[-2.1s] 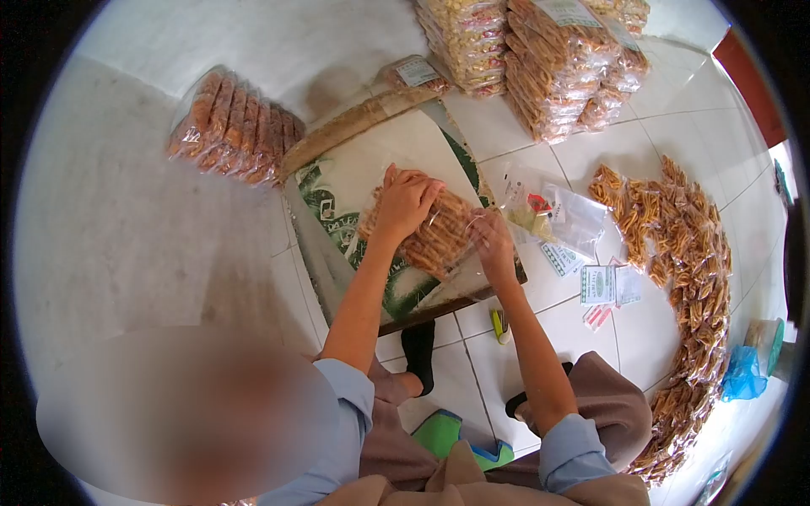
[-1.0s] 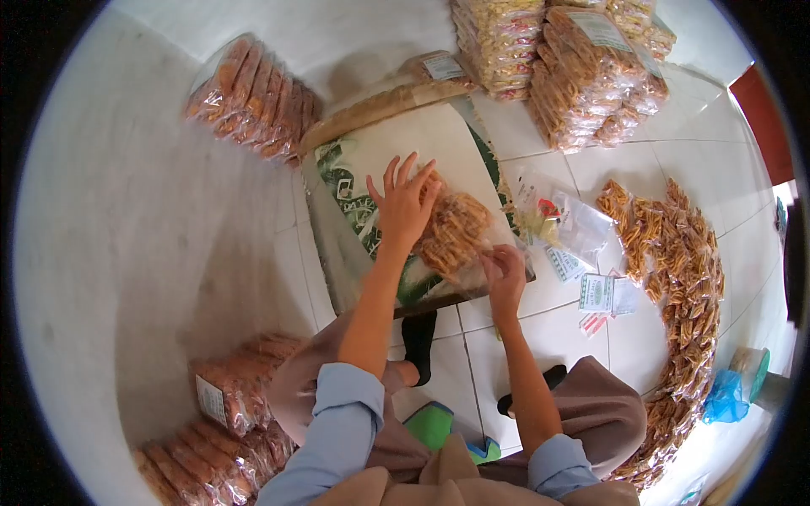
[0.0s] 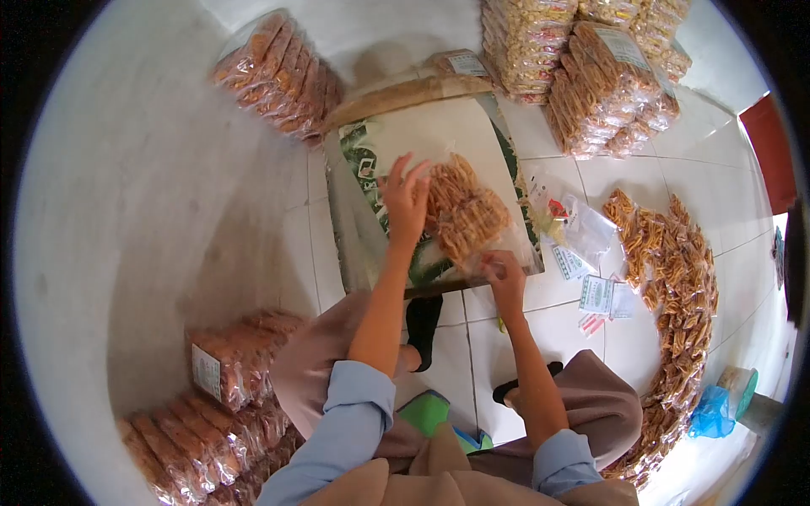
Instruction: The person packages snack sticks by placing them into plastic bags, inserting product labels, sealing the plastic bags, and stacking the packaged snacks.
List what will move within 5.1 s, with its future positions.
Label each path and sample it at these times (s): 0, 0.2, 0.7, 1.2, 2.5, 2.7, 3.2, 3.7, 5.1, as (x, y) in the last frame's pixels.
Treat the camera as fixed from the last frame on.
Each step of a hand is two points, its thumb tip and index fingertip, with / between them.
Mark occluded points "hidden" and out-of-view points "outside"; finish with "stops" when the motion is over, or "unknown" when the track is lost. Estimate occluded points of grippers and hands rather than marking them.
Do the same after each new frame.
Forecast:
large clear bag of snack packets: (461, 213) (461, 215) (456, 215) (456, 213) (443, 206) (440, 207) (443, 204) stops
left hand: (438, 181)/(433, 161) (422, 196)/(416, 179) (433, 249)/(408, 230) (441, 276)/(431, 256) (432, 273)/(417, 237) (424, 249)/(404, 222) (462, 212)/(452, 180) (463, 212)/(452, 180) unknown
right hand: (482, 265)/(489, 255) (465, 280)/(472, 265) (451, 277)/(454, 271) (443, 267)/(438, 253) (457, 252)/(463, 246) (473, 261)/(478, 255) (469, 245)/(474, 241) (481, 240)/(492, 226) (481, 237)/(480, 232)

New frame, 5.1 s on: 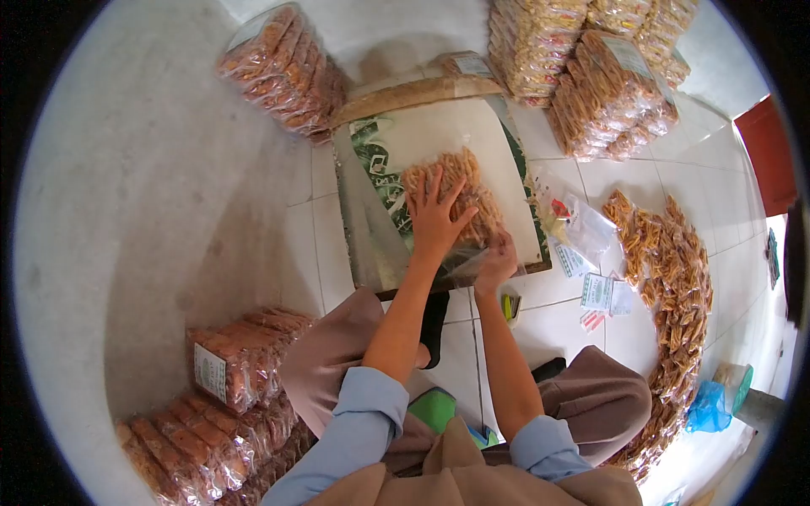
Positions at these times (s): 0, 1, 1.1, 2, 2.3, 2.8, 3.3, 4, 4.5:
bunch of small snack stick packets: hidden hidden hidden hidden hidden (642, 273) (650, 273) (675, 314) (517, 288)
right hand: (493, 235)/(492, 230) (480, 259)/(485, 251) (478, 254)/(481, 240) (686, 425)/(690, 416) (709, 386)/(712, 376) (642, 288)/(644, 284) (655, 281)/(652, 279) (674, 333)/(675, 320) (534, 298)/(533, 288)

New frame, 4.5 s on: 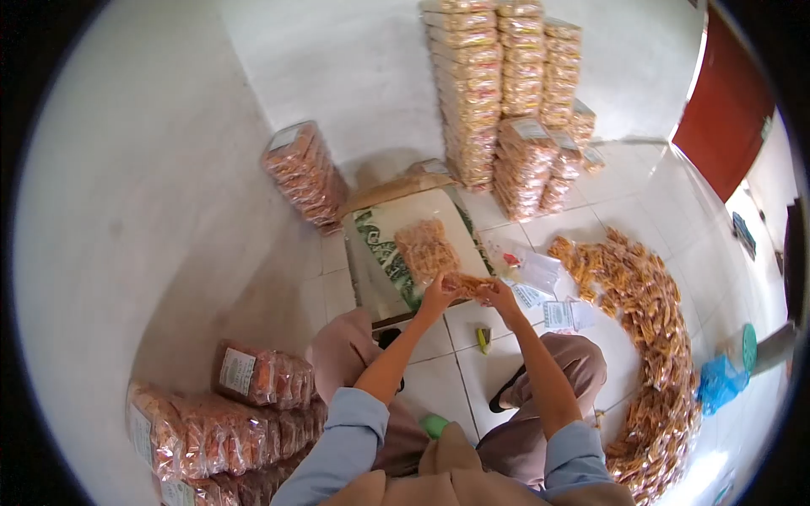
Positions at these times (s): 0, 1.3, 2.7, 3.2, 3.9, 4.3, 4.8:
large clear bag of snack packets: (427, 252) (429, 259) (433, 259) (430, 263) (432, 232) (431, 247) (430, 246)
bunch of small snack stick packets: (468, 286) (439, 283) hidden hidden hidden hidden hidden
left hand: (465, 286)/(452, 273) (433, 292)/(412, 279) (405, 225)/(400, 231) (402, 221)/(398, 229) (403, 222)/(402, 226) (408, 281)/(410, 284) (532, 291)/(523, 274)
right hand: (479, 287)/(479, 284) (451, 283)/(455, 276) (463, 219)/(471, 224) (430, 244)/(431, 244) (455, 217)/(452, 214) (460, 279)/(456, 265) (551, 306)/(553, 298)

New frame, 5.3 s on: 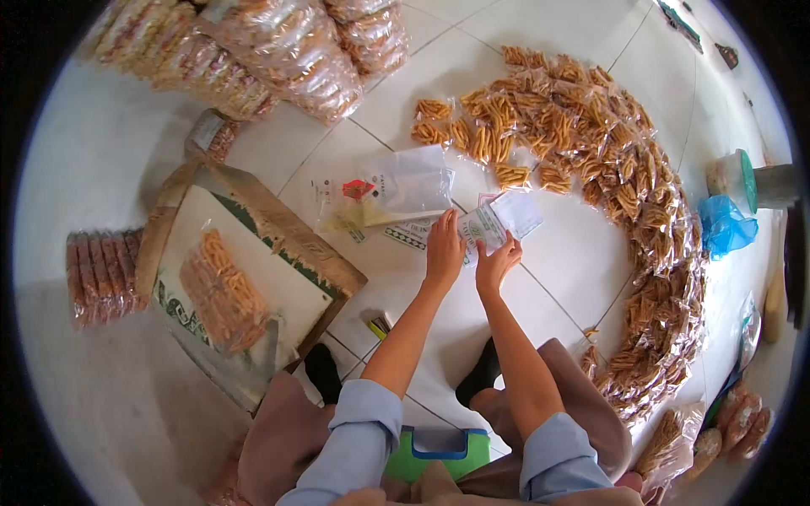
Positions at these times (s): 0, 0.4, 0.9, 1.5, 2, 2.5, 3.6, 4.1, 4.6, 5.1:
large clear bag of snack packets: (224, 293) (224, 293) (224, 293) (224, 293) (224, 293) (224, 299) (227, 316) (237, 307) (233, 311) (227, 299)
white and green paper label: (481, 229) (484, 233) (476, 214) (325, 302) (347, 357) (339, 378) (314, 371) (263, 338) (246, 343) (235, 336)
left hand: (465, 238)/(459, 213) (470, 241)/(464, 222) (458, 221)/(450, 223) (330, 346)/(332, 336) (268, 409)/(219, 402) (269, 377)/(242, 367) (283, 394)/(237, 380) (268, 391)/(230, 379) (263, 397)/(234, 380) (260, 401)/(244, 381)
right hand: (478, 244)/(510, 229) (480, 247)/(507, 226) (481, 240)/(509, 224) (361, 348)/(352, 327) (355, 385)/(358, 367) (351, 398)/(348, 386) (314, 388)/(314, 380) (272, 359)/(266, 343) (254, 364)/(243, 352) (242, 352)/(232, 333)

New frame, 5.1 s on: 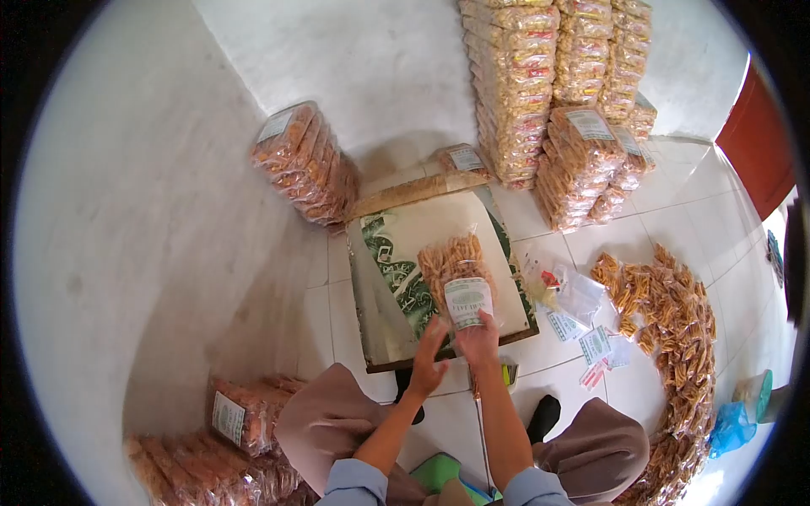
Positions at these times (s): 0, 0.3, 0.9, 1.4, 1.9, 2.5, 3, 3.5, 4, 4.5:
white and green paper label: (468, 301) (469, 307) (470, 303) (471, 299) (472, 297) (476, 291) (475, 285) stops
left hand: (451, 354)/(456, 331) (437, 283)/(429, 264) (436, 271)/(432, 256) (439, 275)/(438, 260) (449, 281)/(439, 260) (459, 295)/(439, 260) (460, 300)/(440, 260) (459, 301)/(434, 272) (478, 384)/(471, 372) (485, 382)/(477, 373)
right hand: (478, 313)/(469, 298) (469, 319)/(465, 304) (474, 316)/(470, 303) (474, 311)/(471, 294) (486, 314)/(482, 304) (491, 306)/(490, 309) (491, 305)/(492, 305) (514, 335)/(510, 318) (490, 392)/(495, 381) (486, 379)/(487, 376)

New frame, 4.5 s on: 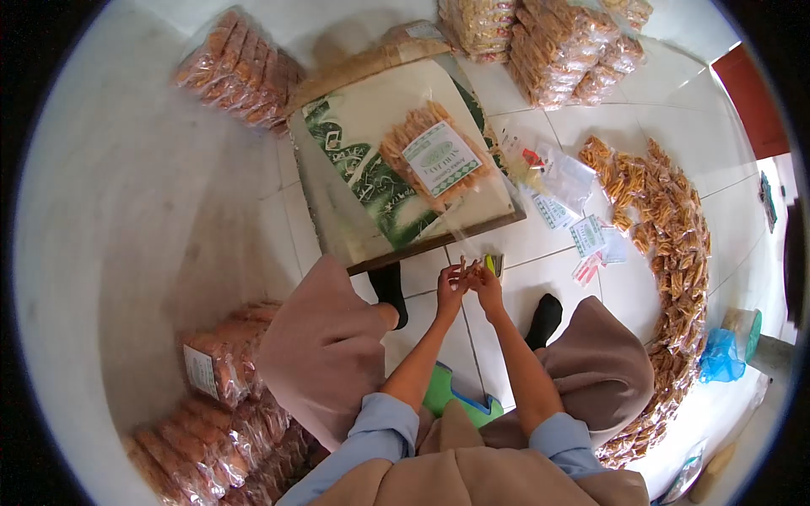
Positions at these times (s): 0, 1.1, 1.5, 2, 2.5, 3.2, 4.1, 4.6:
large clear bag of snack packets: (437, 157) (439, 160) (441, 160) (449, 149) (455, 186) stops
small clear packet of snack sticks: (468, 272) (484, 209) hidden hidden hidden hidden hidden hidden
left hand: (468, 278)/(458, 268) (467, 230)/(453, 231) (459, 217)/(443, 220) (389, 158)/(365, 162) (391, 141)/(381, 144) (393, 129)/(386, 138) (392, 127)/(388, 137) (399, 130)/(394, 141)
right hand: (469, 274)/(470, 269) (484, 204)/(487, 202) (507, 202)/(531, 199) (519, 131)/(528, 132) (476, 118)/(480, 110) (448, 175)/(443, 174) (457, 195)/(444, 191) (472, 183)/(462, 182)

